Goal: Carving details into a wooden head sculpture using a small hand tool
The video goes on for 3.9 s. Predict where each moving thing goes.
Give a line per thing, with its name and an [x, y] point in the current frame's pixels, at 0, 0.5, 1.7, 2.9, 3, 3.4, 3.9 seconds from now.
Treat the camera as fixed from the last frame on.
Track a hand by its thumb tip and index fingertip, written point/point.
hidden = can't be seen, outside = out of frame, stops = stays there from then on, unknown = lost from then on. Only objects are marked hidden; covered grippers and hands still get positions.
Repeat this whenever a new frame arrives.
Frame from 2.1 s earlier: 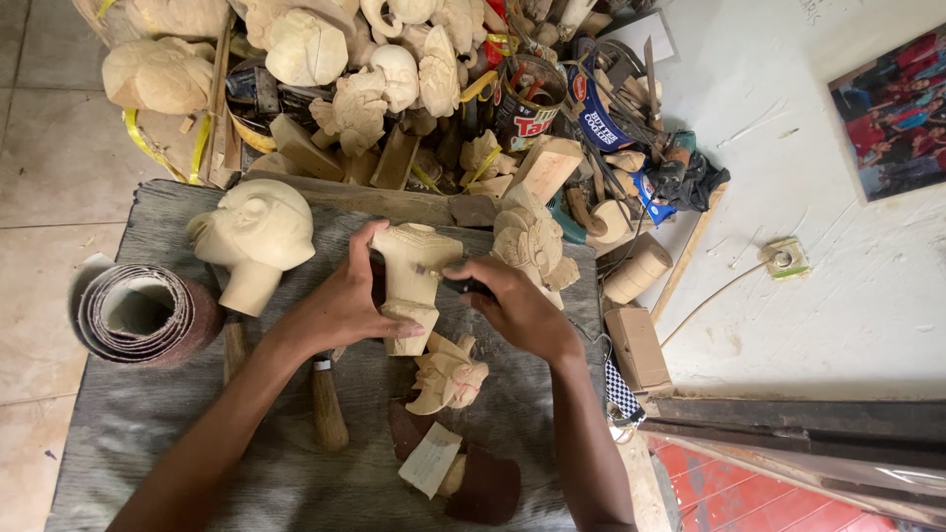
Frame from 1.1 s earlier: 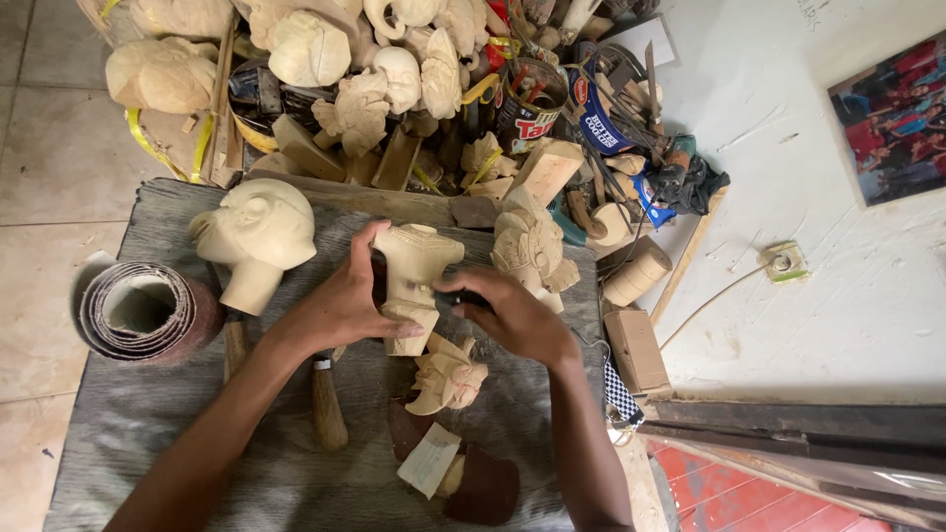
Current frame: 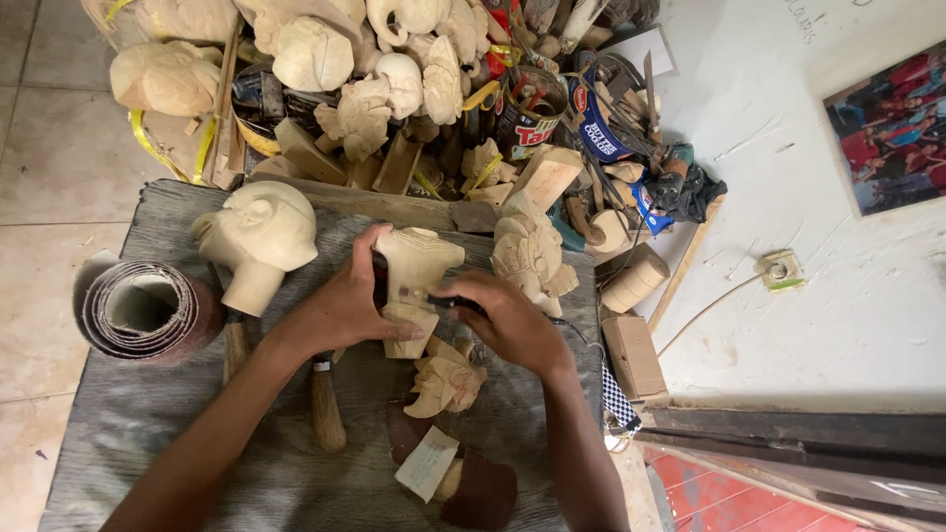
black rotary carving tool: [452, 301] [460, 289] [465, 288] [470, 280] [468, 289] [458, 279] [450, 284]
right hand: [450, 308]/[430, 299] [453, 300]/[442, 284] [452, 301]/[432, 284] [458, 292]/[441, 269] [451, 300]/[436, 277] [447, 291]/[430, 268] [445, 290]/[425, 270]

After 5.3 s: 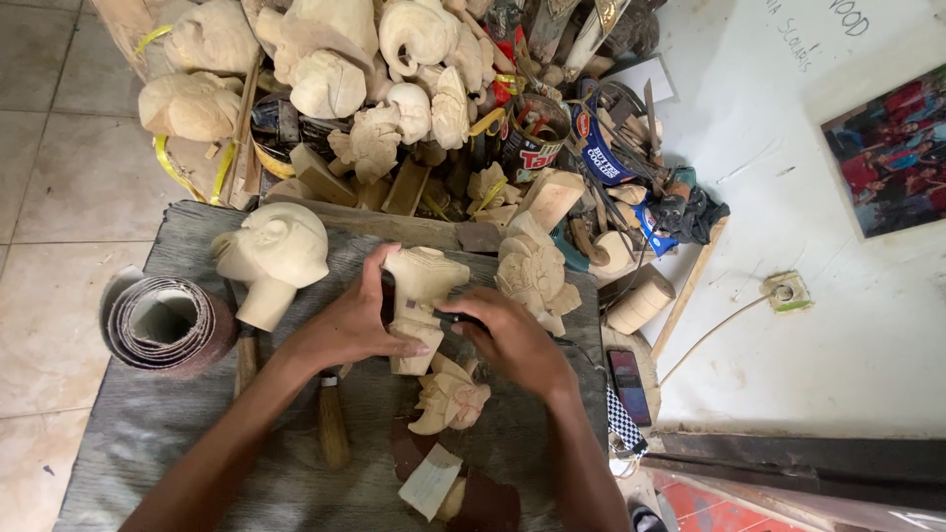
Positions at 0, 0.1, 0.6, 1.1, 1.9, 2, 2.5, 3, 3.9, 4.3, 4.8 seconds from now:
black rotary carving tool: [463, 318] [466, 318] [469, 307] [470, 296] [467, 312] [467, 309] [470, 319] [468, 318] [472, 324] [470, 304] [475, 301]
left hand: [435, 353]/[397, 244] [432, 350]/[396, 244] [420, 347]/[387, 239] [415, 346]/[393, 238] [424, 342]/[394, 240] [421, 338]/[392, 239] [419, 343]/[391, 241] [421, 342]/[393, 240] [424, 342]/[393, 240] stops
right hand: [454, 326]/[433, 309] [456, 323]/[433, 307] [458, 319]/[446, 304] [473, 300]/[455, 282] [454, 324]/[445, 309] [459, 321]/[444, 311] [455, 329]/[447, 316] [454, 326]/[447, 313] [457, 336]/[449, 325] [460, 315]/[452, 298] [459, 309]/[449, 296]

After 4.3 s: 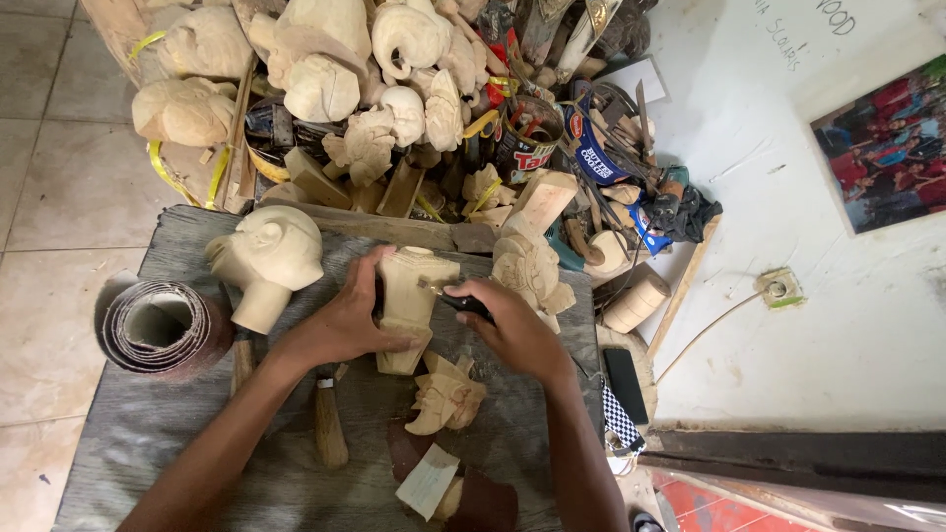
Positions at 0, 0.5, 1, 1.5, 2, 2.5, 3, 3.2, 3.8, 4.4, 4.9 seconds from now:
black rotary carving tool: [464, 303] [470, 300] [463, 300] [456, 297] [457, 298] [465, 303] [467, 307] [466, 313] [468, 325] [461, 306] [467, 302]
right hand: [455, 314]/[447, 297] [453, 308]/[444, 295] [450, 308]/[441, 291] [443, 305]/[433, 283] [450, 306]/[431, 283] [453, 309]/[438, 292] [454, 315]/[441, 296] [453, 323]/[441, 308] [451, 338]/[447, 322] [451, 320]/[437, 303] [453, 314]/[436, 297]

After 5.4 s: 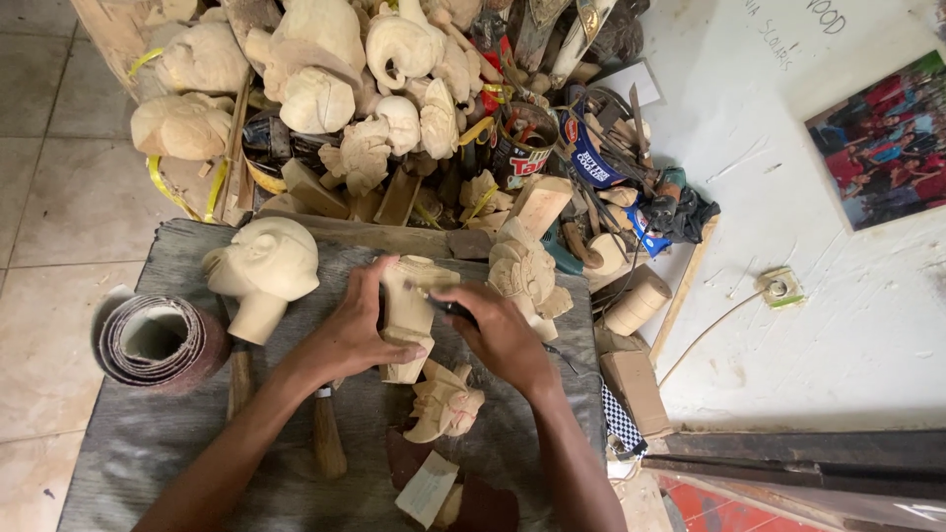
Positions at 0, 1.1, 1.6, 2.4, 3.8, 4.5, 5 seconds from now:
black rotary carving tool: [455, 307] [469, 303] [465, 304] [467, 311] [464, 331] stops
left hand: [428, 351]/[396, 256] [418, 351]/[389, 253] [417, 351]/[387, 250] [410, 351]/[384, 250] stops
right hand: [449, 319]/[428, 302] [458, 315]/[442, 299] [457, 317]/[445, 297] [455, 324]/[440, 304] [449, 344]/[437, 331] [455, 345]/[444, 333] [453, 351]/[444, 339]

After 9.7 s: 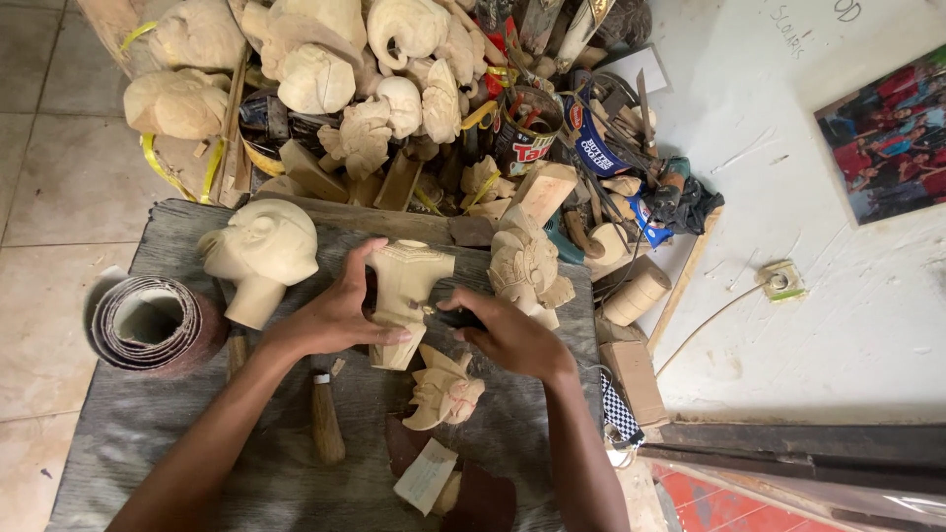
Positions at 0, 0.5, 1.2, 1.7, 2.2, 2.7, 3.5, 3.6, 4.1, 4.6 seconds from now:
black rotary carving tool: [464, 318] [462, 322] [466, 311] [462, 312] [465, 311] [464, 312] [463, 309] [470, 293] [471, 300] [455, 313]
left hand: [412, 336]/[382, 235] [413, 334]/[382, 235] [413, 336]/[384, 236] [419, 336]/[386, 235] [426, 352]/[403, 241] [416, 344]/[398, 240] [414, 344]/[399, 242] [411, 343]/[396, 241] [407, 348]/[392, 244] [417, 346]/[394, 241]
right hand: [458, 340]/[445, 320] [452, 342]/[440, 321] [455, 331]/[442, 312] [450, 325]/[433, 312] [455, 322]/[428, 299] [450, 323]/[434, 303] [451, 320]/[431, 298] [463, 309]/[447, 286] [471, 329]/[450, 279] [448, 328]/[422, 304]

